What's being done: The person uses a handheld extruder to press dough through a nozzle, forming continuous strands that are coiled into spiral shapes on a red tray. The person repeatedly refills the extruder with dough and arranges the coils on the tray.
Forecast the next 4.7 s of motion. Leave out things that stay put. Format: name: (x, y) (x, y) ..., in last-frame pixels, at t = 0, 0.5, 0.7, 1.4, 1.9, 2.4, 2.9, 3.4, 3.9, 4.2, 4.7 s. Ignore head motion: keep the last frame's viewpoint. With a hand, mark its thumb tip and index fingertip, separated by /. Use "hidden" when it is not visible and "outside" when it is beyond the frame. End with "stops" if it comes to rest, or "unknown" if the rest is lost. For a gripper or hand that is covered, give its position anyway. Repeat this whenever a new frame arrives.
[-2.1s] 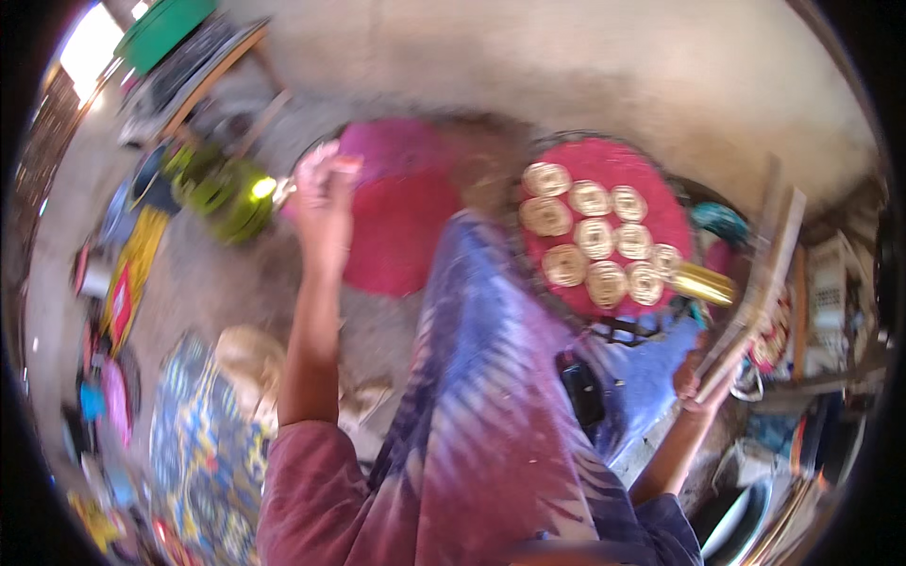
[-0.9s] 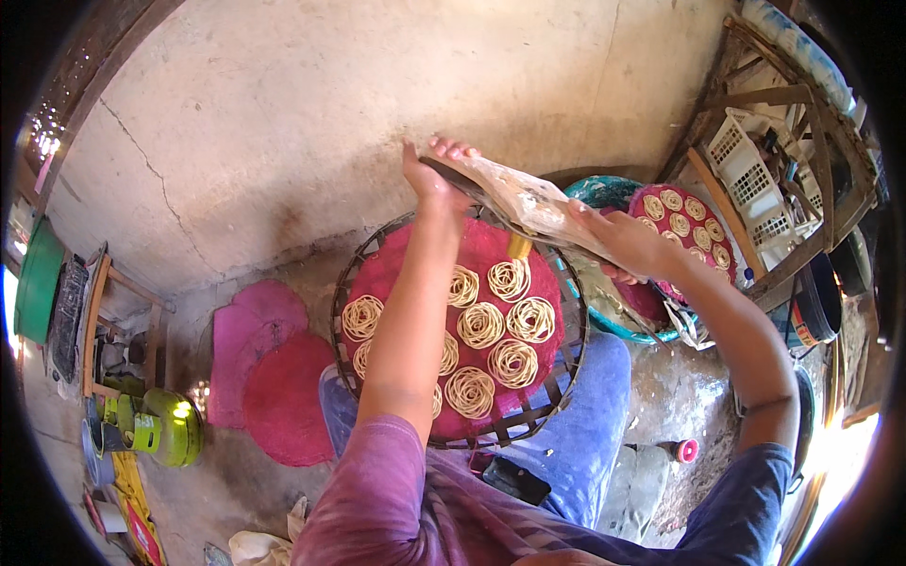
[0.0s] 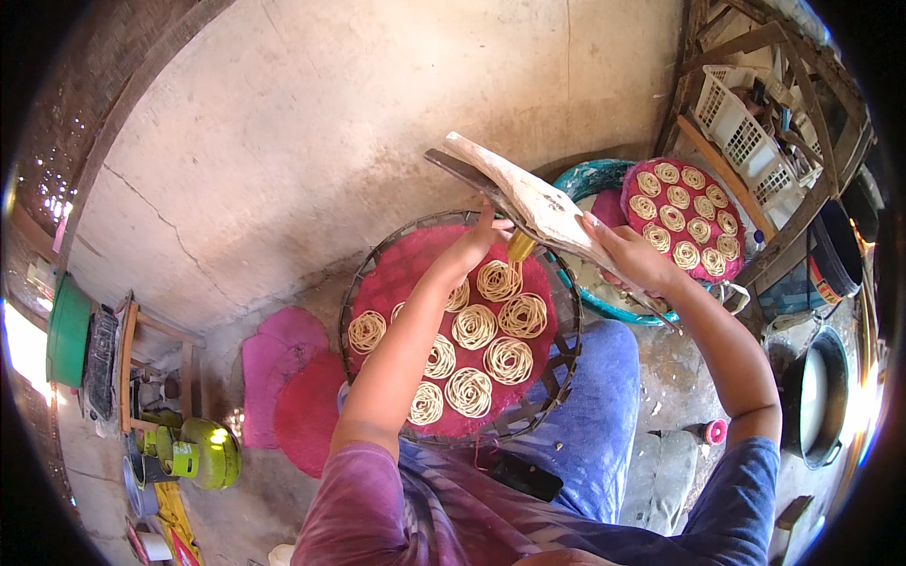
dough press barrel with dark wooden handles and brass nozzle: (528, 232) (541, 226) (553, 228) (381, 487) (375, 481) (405, 456) (507, 460) (418, 373) (450, 342) (463, 336) (370, 330)
pale wooden press plunger: (545, 209) (562, 208) (578, 215) (397, 459) (389, 456) (433, 439) (410, 479) (608, 353) (614, 353) (565, 375) (540, 268)
round woven tray with red liner: (462, 328) (462, 328) (462, 328) (458, 317) (451, 311) stops
left hand: (489, 200)/(518, 231) (484, 214)/(500, 234) (495, 250)/(493, 236) (419, 457)/(409, 436) (401, 461)/(391, 444) (460, 453)/(451, 424) (491, 467)/(485, 463) (439, 395)/(425, 375) (487, 358)/(480, 330) (490, 363)/(477, 338) (393, 308)/(353, 259)
right hand: (585, 215)/(593, 270) (599, 219)/(600, 264) (616, 227)/(612, 270) (557, 267)/(568, 282) (494, 402)/(483, 404) (482, 446)/(498, 427) (385, 474)/(329, 471) (564, 193)/(573, 176) (576, 148)/(583, 132) (516, 247)/(499, 221) (648, 216)/(651, 227)

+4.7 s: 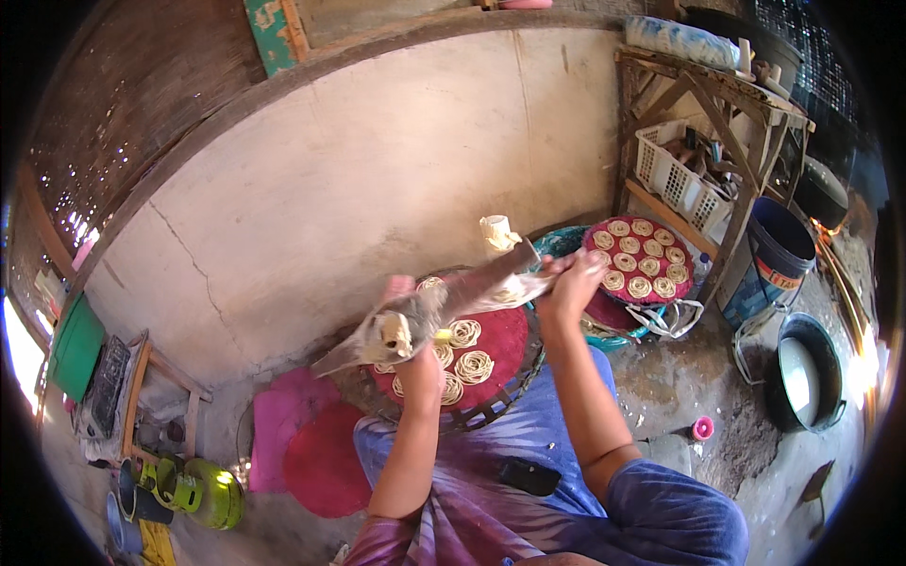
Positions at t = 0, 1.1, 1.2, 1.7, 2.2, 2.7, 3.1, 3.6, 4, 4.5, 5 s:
dough press barrel with dark wooden handles and brass nozzle: (399, 333) (334, 320) (323, 333) (358, 338) (416, 329) (398, 335) (349, 319) (392, 296) (365, 289) (377, 312) (447, 392)
pale wooden press plunger: (510, 287) (352, 349) (344, 365) (333, 371) (321, 377) (303, 390) (308, 408) (320, 374) (386, 389) (487, 403) (525, 348)
dough-covered wooden spatula: hidden (567, 297) (560, 300) (571, 288) (468, 309) (445, 328) (435, 284) (434, 298) (560, 283) (609, 334) (609, 334)
left hand: (416, 315)/(388, 285) (345, 323)/(325, 298) (335, 339)/(319, 317) (370, 341)/(355, 326) (435, 326)/(419, 320) (402, 339)/(389, 329) (369, 319)/(353, 312) (395, 293)/(389, 288) (375, 286)/(359, 278) (388, 310)/(399, 305) (481, 398)/(468, 369)
right hand: (583, 249)/(587, 256) (579, 312)/(582, 310) (570, 318)/(572, 317) (605, 290)/(602, 287) (515, 306)/(491, 292) (504, 320)/(469, 301) (508, 311)/(493, 288) (481, 338)/(470, 316) (582, 309)/(578, 304) (524, 347)/(454, 396) (521, 396)/(522, 308)

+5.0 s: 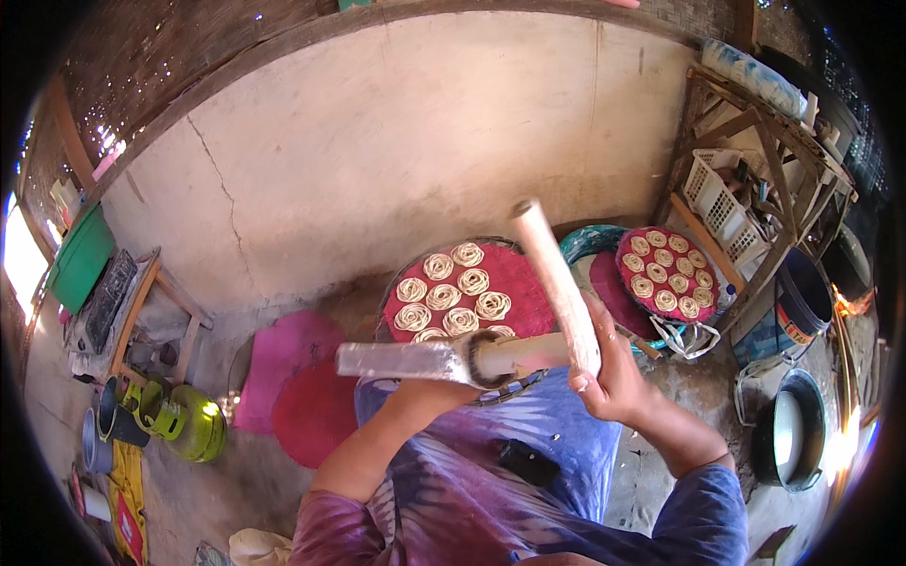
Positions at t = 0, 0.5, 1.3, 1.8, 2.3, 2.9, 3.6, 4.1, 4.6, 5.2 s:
dough press barrel with dark wooden handles and brass nozzle: (474, 362) (506, 395) (657, 345) (505, 408) (462, 338) (454, 334) (476, 352) (467, 344) (466, 324) (512, 321)
pale wooden press plunger: (573, 333) (555, 366) (722, 332) (569, 375) (477, 303) (449, 298) (478, 324) (467, 315) (486, 290) (517, 291)
round woven tray with red liner: (470, 308) (470, 308) (466, 323) (463, 331) stops
left hand: (507, 375)/(500, 343) (530, 413)/(533, 389) (401, 373)/(409, 374) (374, 291)/(437, 247) (366, 262)/(389, 250) (340, 259)/(365, 252) (375, 273)/(378, 277) (353, 274)/(354, 281) (347, 238)/(380, 238) (402, 245)/(421, 245)
right hand: (560, 380)/(577, 291) (605, 398)/(547, 397) (721, 402)/(639, 377) (604, 423)/(529, 431) (522, 305)/(519, 351) (499, 311)/(511, 344) (526, 299)/(481, 334) (505, 310)/(473, 334) (541, 275)/(515, 333) (548, 287)/(564, 339)

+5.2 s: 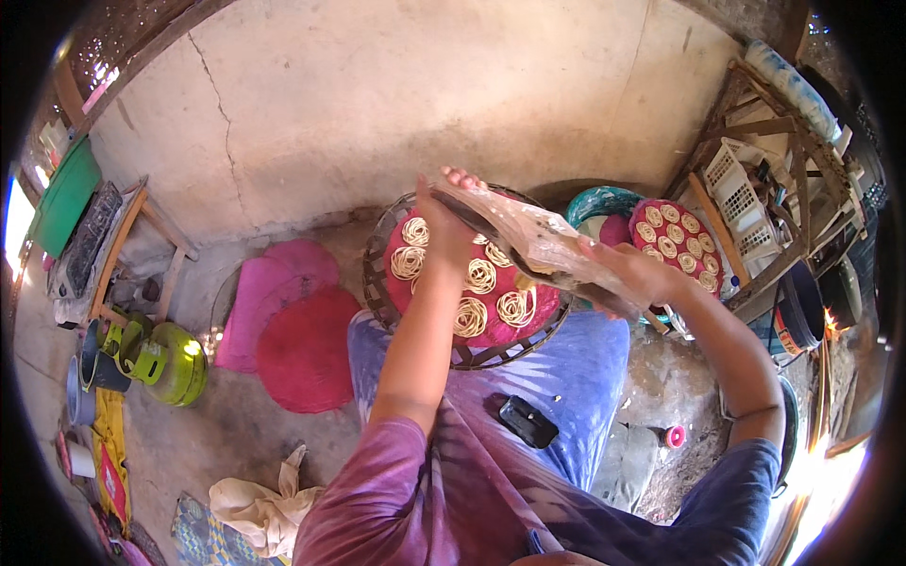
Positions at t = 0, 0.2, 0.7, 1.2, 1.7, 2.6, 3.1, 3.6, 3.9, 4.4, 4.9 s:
dough press barrel with dark wooden handles and brass nozzle: (535, 272) (530, 288) (528, 293) (522, 274) (550, 253) (576, 244) (582, 239) (621, 258) (653, 299) (666, 293) (657, 289)
pale wooden press plunger: (545, 241) (543, 261) (538, 266) (536, 243) (555, 226) (596, 228) (600, 223) (644, 260) (670, 298) (681, 295) (673, 290)
round red mesh mat: (307, 352) (307, 352) (307, 352) (307, 352) (307, 352) (307, 352) (307, 352) (307, 352) (307, 352) (316, 354) (245, 251)
left hand: (419, 175)/(441, 177) (423, 180)/(445, 189) (429, 201)/(435, 210) (400, 155)/(420, 166) (451, 160)/(477, 162) (527, 179)/(539, 192) (549, 222)/(549, 239) (522, 276)/(518, 251) (350, 318)/(343, 320) (289, 390)/(286, 397) (252, 228)/(245, 228)
right hand: (583, 241)/(587, 300) (588, 260)/(582, 314) (585, 269)/(537, 288) (578, 248)/(551, 273) (590, 224)/(590, 280) (625, 248)/(615, 281) (629, 248)/(618, 274) (652, 299)/(624, 310) (667, 329)/(624, 309) stops

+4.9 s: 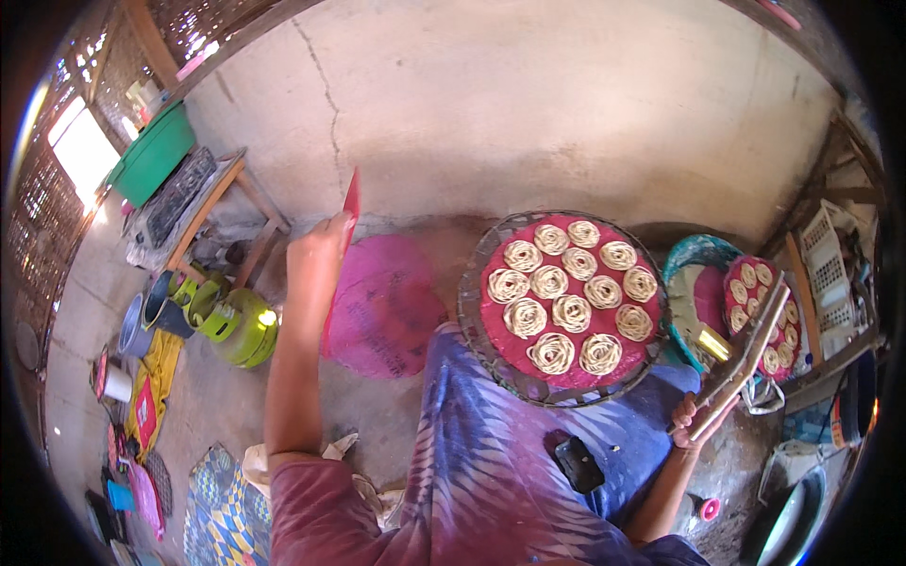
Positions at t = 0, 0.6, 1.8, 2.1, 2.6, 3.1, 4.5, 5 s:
dough press barrel with dark wooden handles and brass nozzle: (736, 357) (728, 363) (589, 324) (545, 313) (538, 304) (572, 307) (596, 301) (527, 447)
pale wooden press plunger: (750, 361) (742, 370) (619, 300) (553, 284) (545, 270) (587, 281) (625, 291) (555, 437)
round red mesh mat: (343, 248) (544, 210) (577, 324) stops
left hand: (352, 227)/(345, 224) (468, 127)/(467, 137) (482, 155)/(540, 179) (441, 211)/(461, 229) (427, 193)/(446, 219) (462, 198)/(513, 205) (517, 328)/(516, 303) (580, 460)/(603, 444)
right hand: (736, 401)/(706, 370) (732, 403)/(705, 375) (657, 326)/(618, 360) (584, 294)/(599, 343) (580, 291)/(592, 327) (620, 305)/(618, 332) (652, 323)/(634, 338) (603, 415)/(596, 387)

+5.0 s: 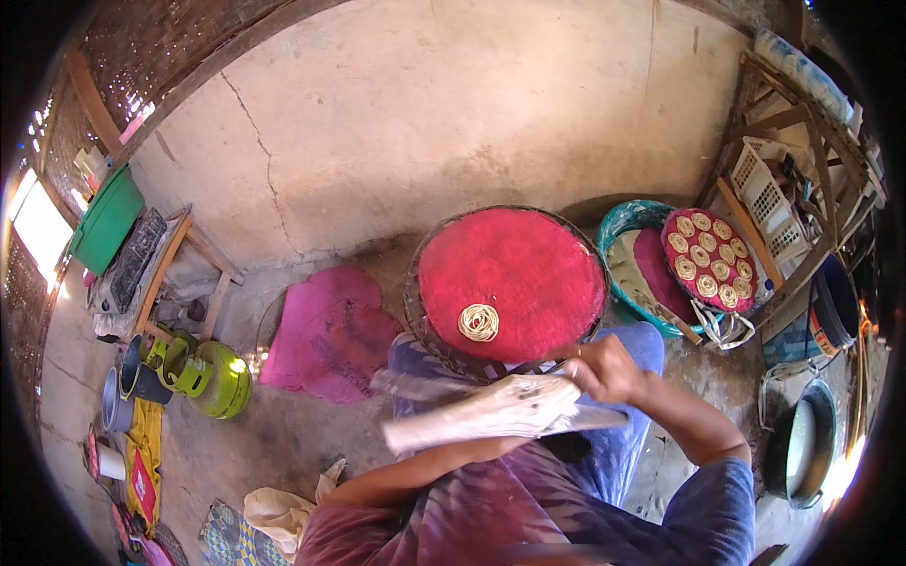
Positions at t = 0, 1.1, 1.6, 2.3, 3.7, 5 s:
dough press barrel with dark wooden handles and brass nozzle: (495, 422) (501, 257) (401, 188) (434, 235) (451, 249) (475, 238)
pale wooden press plunger: (518, 406) (648, 242) (447, 217) hidden (339, 298) (366, 330)
dough-covered wooden spatula: (674, 320) hidden (661, 308) (628, 274) (560, 257) (495, 189)
left hand: (550, 423)/(568, 403) (525, 252)/(526, 224) (423, 190)/(397, 149) (448, 228)/(425, 219) (471, 258)/(459, 238) (475, 239)/(465, 228)
right hand: (557, 374)/(546, 352) (723, 217)/(711, 215) (659, 310)/(662, 309) (631, 296)/(630, 297) (637, 299)/(628, 270) (544, 289)/(535, 244)

